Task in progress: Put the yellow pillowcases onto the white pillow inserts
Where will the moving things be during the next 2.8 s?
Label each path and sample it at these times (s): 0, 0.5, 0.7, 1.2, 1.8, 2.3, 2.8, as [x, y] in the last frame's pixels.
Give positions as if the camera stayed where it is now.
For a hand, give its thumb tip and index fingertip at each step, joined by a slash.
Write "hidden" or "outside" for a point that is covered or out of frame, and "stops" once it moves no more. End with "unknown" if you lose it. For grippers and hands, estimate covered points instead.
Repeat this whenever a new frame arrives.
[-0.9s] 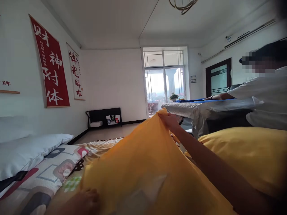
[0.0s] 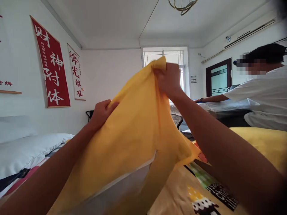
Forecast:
yellow pillowcase with white pillow insert: [130, 146] [127, 152] [132, 153] [133, 156] [133, 158] [134, 157] [134, 154]
left hand: [118, 101]/[108, 109] [125, 79]/[125, 83] [131, 74]/[131, 78] [128, 94]/[124, 97] [129, 97]/[127, 99] [136, 100]/[135, 100] [136, 97]/[134, 100]
right hand: [151, 74]/[154, 79] [131, 73]/[130, 76] [133, 72]/[132, 76] [155, 139]/[154, 134] [157, 138]/[157, 139] [162, 147]/[160, 145] [171, 140]/[167, 137]

